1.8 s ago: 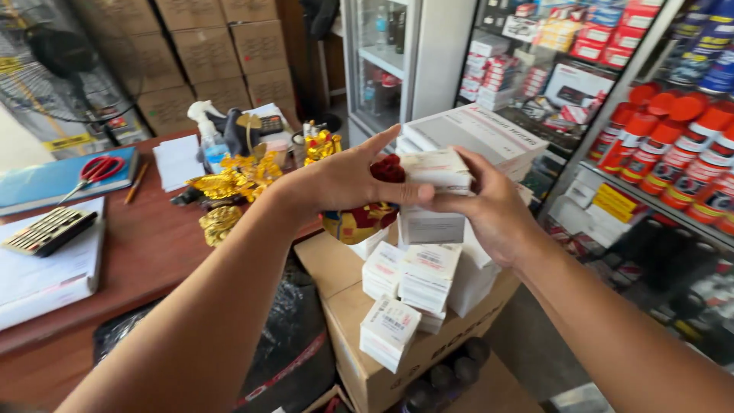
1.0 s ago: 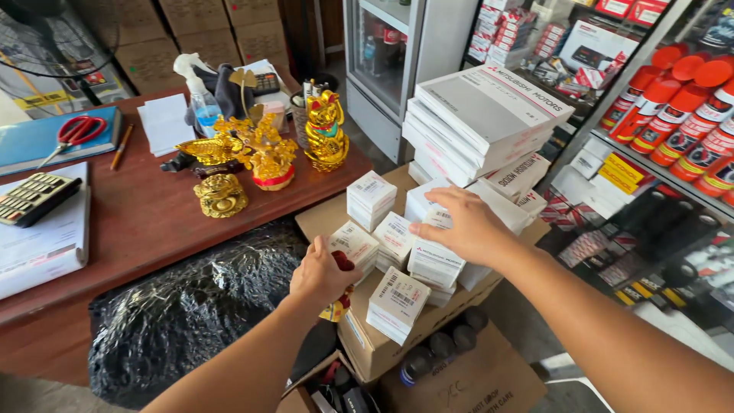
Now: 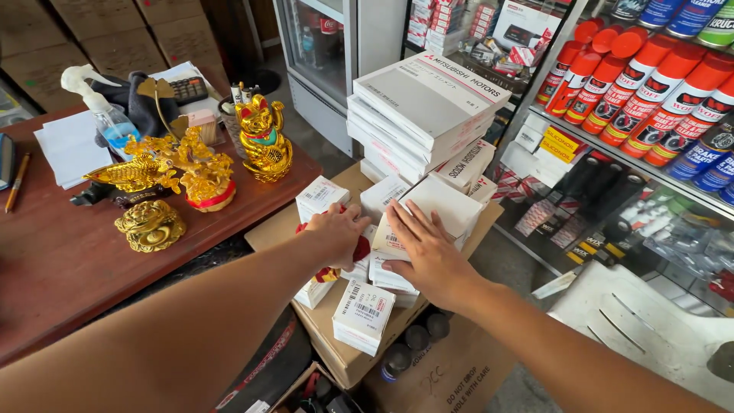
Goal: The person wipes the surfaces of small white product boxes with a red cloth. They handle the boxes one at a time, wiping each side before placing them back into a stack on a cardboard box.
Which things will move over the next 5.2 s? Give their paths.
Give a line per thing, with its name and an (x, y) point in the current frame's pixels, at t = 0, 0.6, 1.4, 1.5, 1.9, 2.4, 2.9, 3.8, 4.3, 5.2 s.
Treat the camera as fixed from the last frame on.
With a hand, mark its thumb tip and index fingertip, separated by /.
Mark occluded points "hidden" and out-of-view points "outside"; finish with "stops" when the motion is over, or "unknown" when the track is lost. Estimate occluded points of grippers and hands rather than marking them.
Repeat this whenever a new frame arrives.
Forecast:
red and yellow cloth: (339, 259) (254, 160) (479, 123) (493, 121) (546, 232) (534, 231) (555, 305) (339, 325) (396, 246) (452, 206)
small white product box: (362, 255) (341, 150) (493, 188) (517, 182) (630, 260) (613, 265) (552, 305) (397, 235) (435, 185) (515, 157)
left hand: (343, 271)/(367, 222) (310, 172)/(314, 114) (525, 116)/(473, 113) (533, 99)/(480, 105) (628, 149)/(601, 168) (581, 184)/(506, 191) (648, 238)/(588, 219) (290, 262)/(317, 259) (371, 194)/(399, 195) (475, 141)/(459, 174)
right hand: (382, 267)/(389, 206) (390, 135)/(374, 136) (521, 154)/(494, 160) (556, 168)/(527, 173) outside/(609, 203) (687, 284)/(595, 244) (672, 330)/(540, 275) (395, 284)/(419, 256) (453, 231)/(464, 203) (555, 125)/(496, 130)

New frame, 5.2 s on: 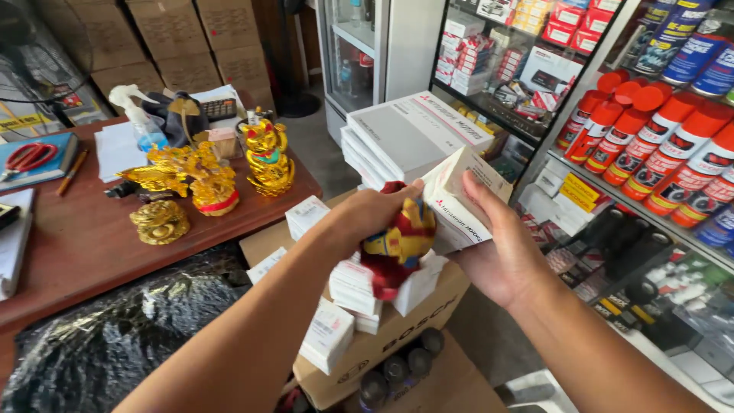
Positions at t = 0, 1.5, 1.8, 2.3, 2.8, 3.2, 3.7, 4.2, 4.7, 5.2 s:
red and yellow cloth: (398, 241) (276, 255) (288, 236) (276, 218) (294, 159) (521, 169) (576, 125) (616, 165) (681, 220) (719, 270)
small white product box: (464, 201) (318, 254) (318, 254) (318, 254) (318, 254) (318, 254) (318, 254) (318, 254) hidden hidden
small white product box: (306, 217) (306, 217) (319, 222) (311, 212) (386, 177) (477, 239) (603, 201) (622, 228) (730, 270) outside
left hand: (419, 182)/(412, 211) (306, 241)/(316, 207) (317, 222)/(304, 206) (309, 210)/(300, 198) (368, 128)/(343, 142) (552, 134)/(499, 120) (618, 86)/(573, 86) (676, 125)/(649, 137) outside outside/(730, 214)
right hand: (470, 174)/(432, 173) (329, 263)/(345, 242) (331, 262)/(344, 240) (328, 253)/(346, 221) (401, 139)/(386, 148) (522, 187)/(493, 176) (702, 179)/(628, 172) outside/(695, 208) outside outside

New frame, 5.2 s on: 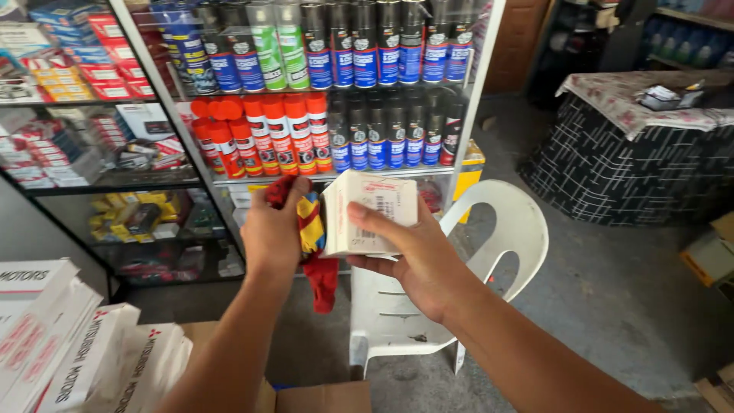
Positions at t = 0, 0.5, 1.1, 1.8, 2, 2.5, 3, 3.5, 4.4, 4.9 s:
red and yellow cloth: (310, 235) (329, 230) (310, 226) (358, 224) (354, 216) (395, 215) (292, 217) (289, 228) (286, 181) (227, 241)
small white product box: (370, 215) (388, 225) (361, 214) (394, 238) (398, 243) (392, 272) (329, 282) (355, 191) (347, 196) (299, 247)
left hand: (306, 176)/(289, 193) (327, 174)/(338, 187) (301, 185)/(308, 193) (357, 172)/(347, 174) (357, 163)/(358, 166) (384, 156)/(360, 161) (284, 180)/(281, 183) (274, 180)/(310, 173) (269, 114)/(274, 128) (215, 175)/(237, 182)
right hand: (357, 210)/(362, 190) (382, 219)/(376, 203) (387, 188)/(375, 193) (390, 193)/(378, 202) (397, 208)/(377, 204) (404, 187)/(386, 198) (303, 224)/(307, 226) (378, 151)/(360, 151) (347, 163)/(308, 161) (309, 214)/(260, 217)

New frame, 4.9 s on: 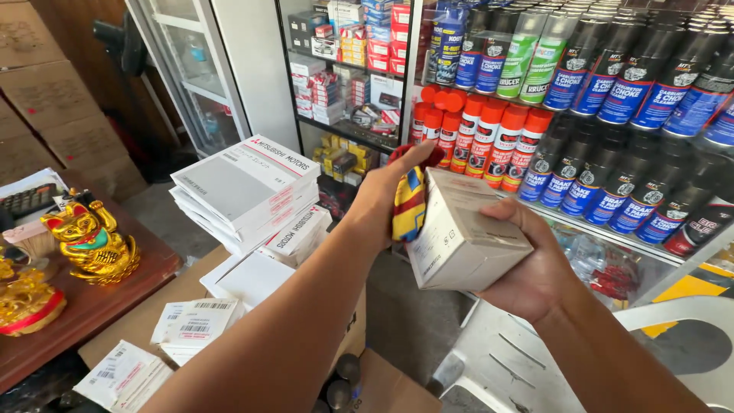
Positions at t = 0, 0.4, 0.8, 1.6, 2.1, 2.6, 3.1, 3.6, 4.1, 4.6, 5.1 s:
red and yellow cloth: (408, 197) (360, 197) (389, 250) (399, 274) (405, 246) (388, 245) (363, 256) (246, 270) (29, 319) (36, 374) (59, 379)
small white product box: (464, 233) (415, 277) (373, 303) (434, 286) (444, 253) (440, 238) (424, 242) (297, 223) (91, 250) (70, 316) (83, 320)
left hand: (431, 140)/(440, 156) (385, 141)/(397, 167) (421, 207)/(393, 209) (448, 236)/(429, 222) (438, 215)/(424, 203) (425, 212)/(414, 201) (395, 218)/(386, 209) (263, 223)/(268, 233) (87, 260)/(60, 254) (82, 325)/(43, 306) (94, 340)/(79, 325)
right hand: (493, 208)/(444, 192) (421, 272)/(424, 235) (363, 305)/(401, 211) (401, 262)/(451, 200) (415, 273)/(478, 191) (423, 264)/(480, 175) (414, 250)/(440, 182) (292, 216)/(313, 192) (86, 280)/(126, 191) (133, 331)/(140, 266) (167, 363)/(177, 291)

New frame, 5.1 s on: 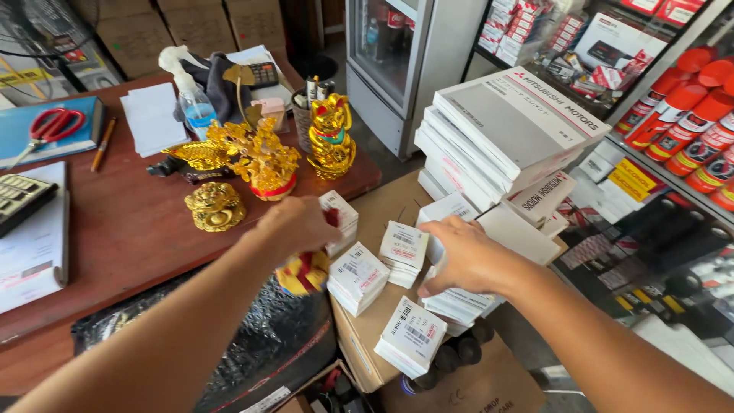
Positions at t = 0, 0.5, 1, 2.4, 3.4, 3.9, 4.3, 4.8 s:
red and yellow cloth: (305, 266) (343, 298) (309, 219) (315, 212) (313, 207) (311, 215) (367, 338) (334, 317)
small white product box: (358, 279) (368, 270) (342, 184) (339, 180) (339, 178) (338, 180) (325, 194) (325, 194)
small white product box: (403, 254) (403, 254) (403, 254) (403, 254) (367, 162) (369, 175) stops
small white product box: (456, 298) (456, 298) (452, 283) (372, 201) (372, 214) stops
small white product box: (411, 336) (411, 336) (411, 336) (411, 336) (411, 336) (411, 336) (411, 336) (407, 313)
small white product box: (459, 327) (459, 327) (459, 327) (459, 327) (459, 327) (459, 327) (464, 322) (444, 313)
left hand: (340, 244)/(315, 221) (363, 307)/(342, 256) (337, 210)/(318, 171) (333, 204)/(311, 159) (332, 205)/(308, 159) (348, 206)/(306, 145) (438, 339)/(388, 283) (413, 358)/(376, 299)
right hand: (425, 298)/(423, 226) (449, 310)/(436, 228) (455, 299)/(449, 220) (377, 233)/(387, 177) (353, 162)/(373, 153) (423, 258)/(401, 203) (475, 343)/(411, 283) (457, 311)/(411, 273)

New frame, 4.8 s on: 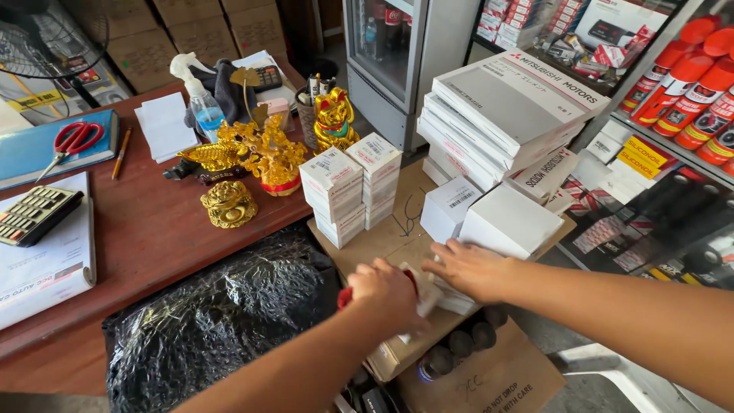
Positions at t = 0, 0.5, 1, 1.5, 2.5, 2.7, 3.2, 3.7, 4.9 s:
red and yellow cloth: (347, 298) (327, 253) (348, 284) (480, 213) (603, 185) (583, 166) (500, 75) (496, 87) (533, 202)
small white product box: (419, 294) (381, 262) (387, 246) (534, 216) stops
small white product box: (456, 296) (415, 254) (411, 239) (411, 246) stops
larger plain white box: (510, 226) (510, 226) (510, 226) (510, 226) (510, 226) (510, 226) (510, 226) (507, 229) (576, 259)
left hand: (426, 334)/(387, 280) (372, 270)/(366, 232) (372, 257)/(371, 238) (522, 163)/(484, 165) (644, 129)/(609, 120) (626, 100)/(598, 96) (535, 26)/(502, 36) (516, 59)/(498, 64) (562, 152)/(553, 153)
right hand: (469, 291)/(422, 256) (439, 251)/(407, 218) (436, 259)/(415, 236) (514, 211)/(480, 209) (623, 194)/(606, 186) (628, 191)/(619, 181) (613, 94)/(609, 117) (505, 241)/(563, 189) (633, 264)/(585, 239)

